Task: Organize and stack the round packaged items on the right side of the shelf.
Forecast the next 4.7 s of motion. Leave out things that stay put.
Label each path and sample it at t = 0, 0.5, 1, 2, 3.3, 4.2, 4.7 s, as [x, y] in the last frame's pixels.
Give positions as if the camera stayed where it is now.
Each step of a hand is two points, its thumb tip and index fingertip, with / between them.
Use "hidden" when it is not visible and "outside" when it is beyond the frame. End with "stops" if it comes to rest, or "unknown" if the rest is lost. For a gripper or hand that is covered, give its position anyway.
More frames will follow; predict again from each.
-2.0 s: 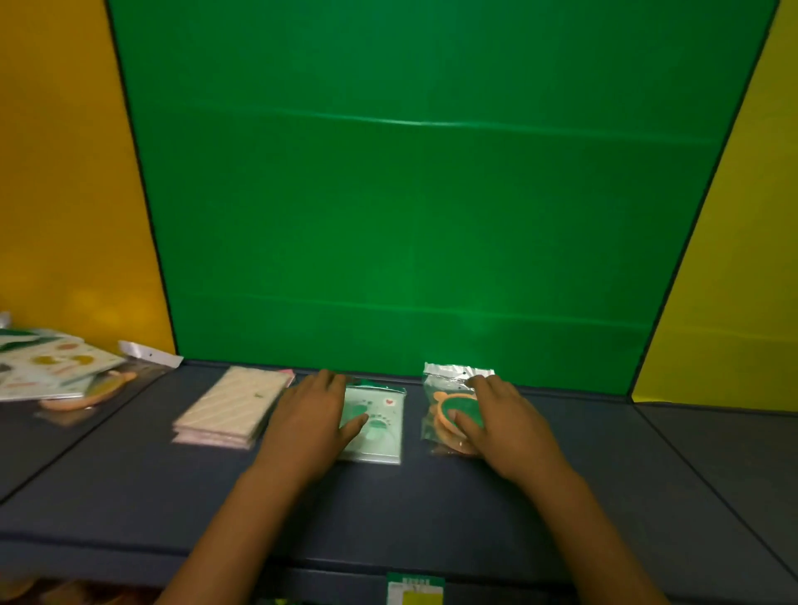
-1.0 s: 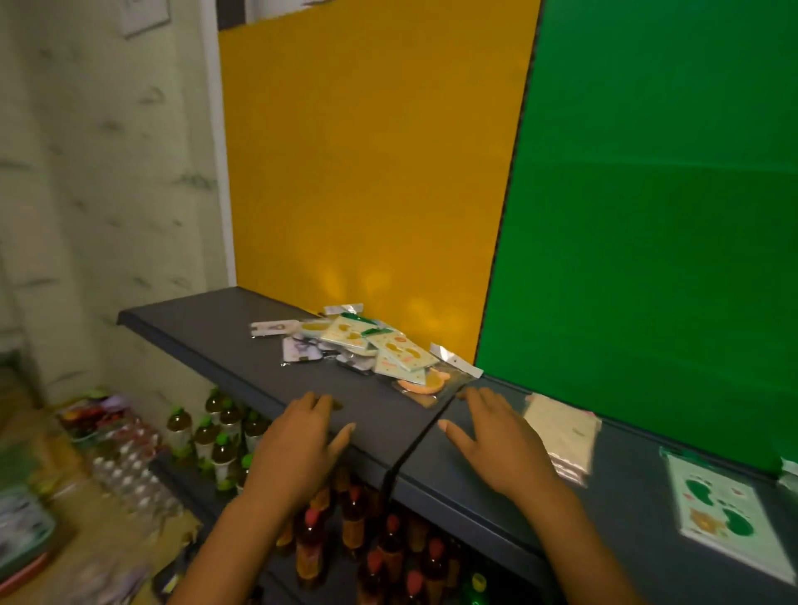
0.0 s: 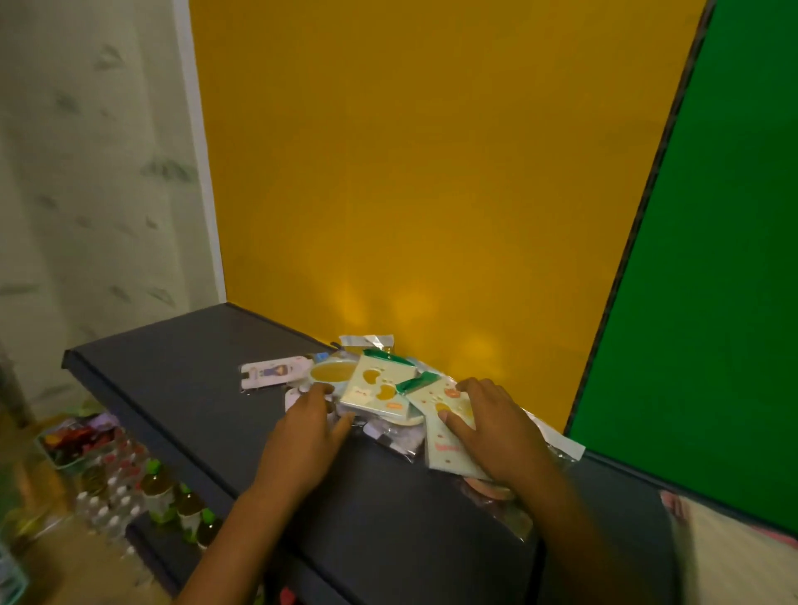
footprint pack with orange label: [378, 384] [378, 383] [348, 381] [349, 358] [623, 597] outside outside
footprint pack with red bear: [439, 398] [454, 412] [457, 422] [466, 423] outside outside outside
left hand: [355, 407]/[336, 386] [352, 391]/[343, 382] [312, 387]/[318, 375] [326, 375]/[334, 361] outside/[552, 532] outside outside
right hand: [439, 406]/[454, 378] [460, 400]/[473, 390] [459, 412]/[481, 396] [483, 404]/[485, 414] outside outside outside

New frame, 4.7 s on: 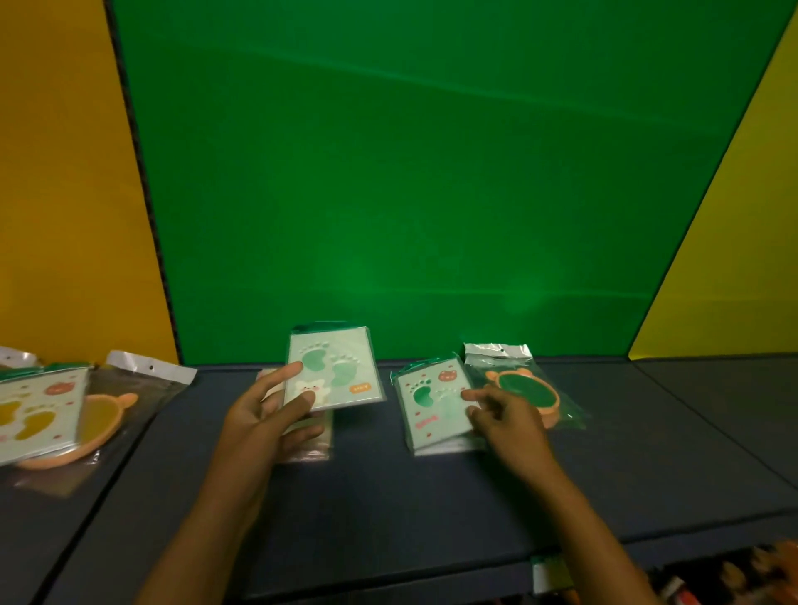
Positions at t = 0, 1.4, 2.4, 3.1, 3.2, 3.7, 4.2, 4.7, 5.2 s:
footprint pack with orange label: [334, 367] [452, 403] [446, 415] stops
left hand: [313, 397]/[306, 363] [451, 423]/[424, 401] [31, 553]/[12, 500] outside outside outside outside outside outside
right hand: [471, 409]/[463, 393] [529, 380]/[525, 366] [249, 466]/[274, 407] outside outside outside outside/[3, 349] outside outside

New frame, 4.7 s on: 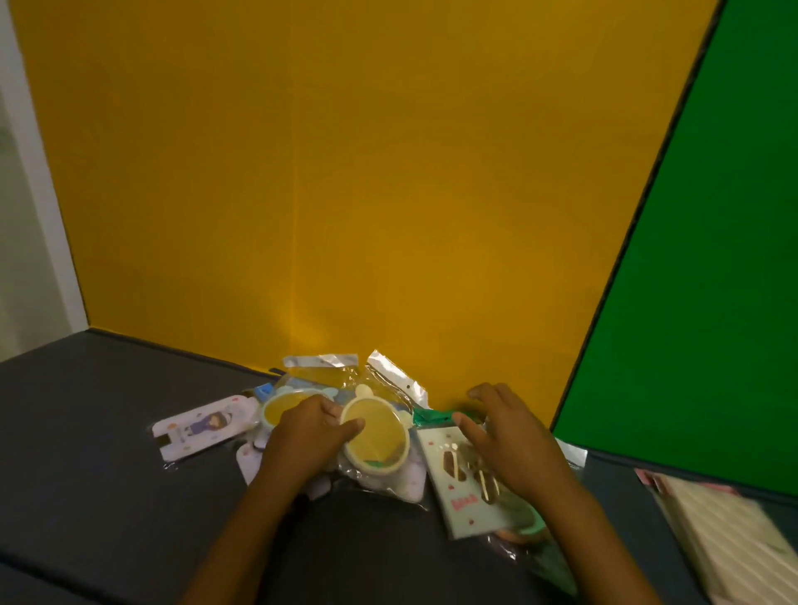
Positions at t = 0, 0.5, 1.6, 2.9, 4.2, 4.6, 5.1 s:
cream round bear mirror in bag: [374, 434] [281, 397] [201, 416] outside outside outside outside
blue round bear mirror in bag: [287, 407] hidden [330, 407] outside outside outside outside
left hand: [361, 418]/[340, 418] [254, 392]/[246, 399] [168, 436]/[182, 432] outside outside outside outside
right hand: [455, 412]/[463, 388] [389, 398]/[400, 378] [354, 398]/[362, 391] outside outside outside outside

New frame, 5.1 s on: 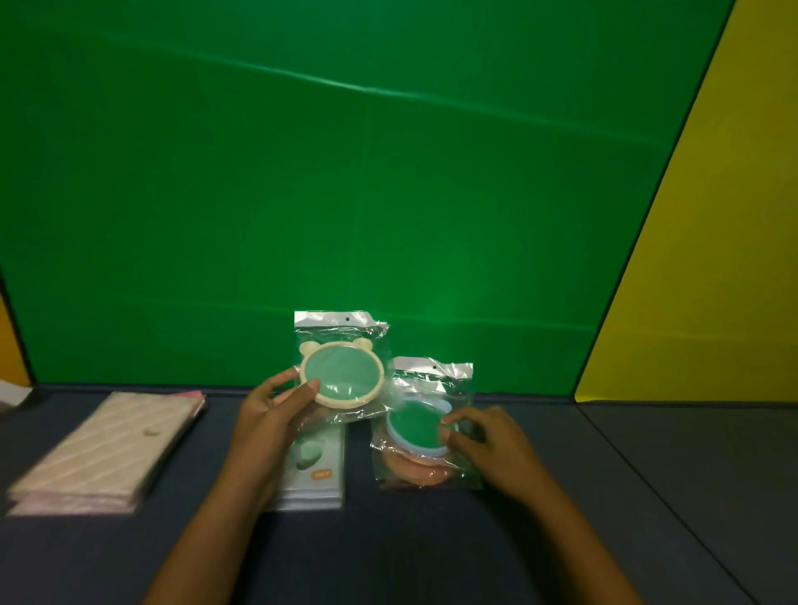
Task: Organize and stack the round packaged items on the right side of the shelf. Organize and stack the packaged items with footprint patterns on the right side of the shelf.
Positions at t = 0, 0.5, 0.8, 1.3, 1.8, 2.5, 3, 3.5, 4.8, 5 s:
cream round bear mirror in bag: [342, 373] [423, 398] [422, 411] [428, 413] stops
blue round bear mirror in bag: [419, 424] [424, 449] [424, 449] [424, 449] hidden hidden hidden hidden hidden hidden
left hand: [318, 385]/[309, 370] [404, 396]/[386, 380] [407, 406]/[380, 383] [409, 412]/[380, 393] [302, 444]/[279, 404] outside unknown
right hand: [444, 431]/[441, 422] [510, 420]/[528, 393] [516, 436]/[530, 403] [515, 446]/[526, 416] [432, 447]/[446, 406] outside outside outside outside outside

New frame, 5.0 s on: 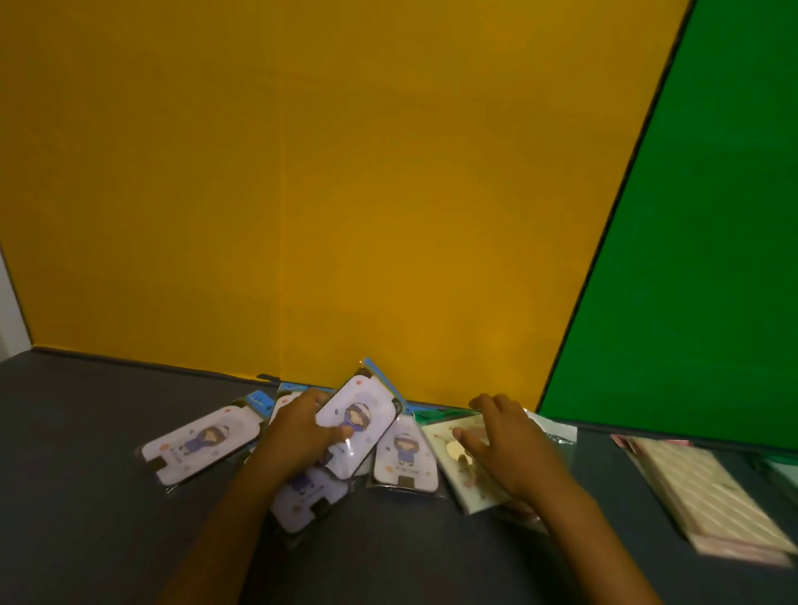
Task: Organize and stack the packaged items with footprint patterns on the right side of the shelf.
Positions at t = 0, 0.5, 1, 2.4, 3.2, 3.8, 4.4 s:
footprint pack with red bear: [464, 459] [470, 460] [473, 453] outside outside outside outside
cartoon girl rectangular pack: [358, 422] [378, 394] [373, 390] [785, 527] [779, 432] [795, 448] outside
left hand: [353, 427]/[337, 411] [369, 417]/[363, 397] [362, 422]/[359, 390] outside/[790, 544] outside/[771, 419] outside outside
right hand: [453, 426]/[467, 398] [456, 470]/[497, 429] [482, 442]/[493, 436] outside outside outside outside

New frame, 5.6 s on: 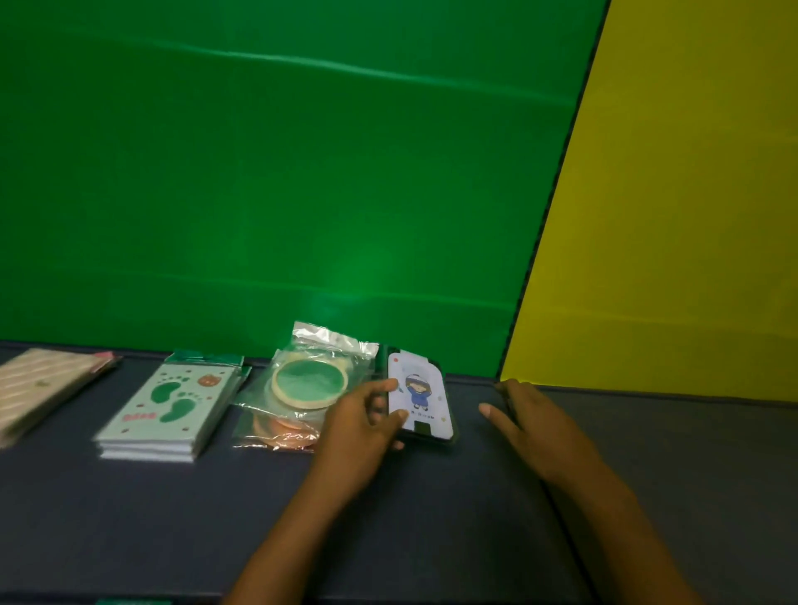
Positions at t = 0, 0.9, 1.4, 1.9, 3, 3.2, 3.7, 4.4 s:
cartoon girl rectangular pack: [419, 394] [448, 428] [460, 421] [460, 421] hidden hidden hidden hidden
left hand: [401, 410]/[396, 382] [436, 431]/[435, 405] [209, 467]/[202, 414] outside outside outside outside outside
right hand: [481, 403]/[495, 387] [493, 408]/[502, 383] [325, 442]/[351, 395] outside outside outside outside outside

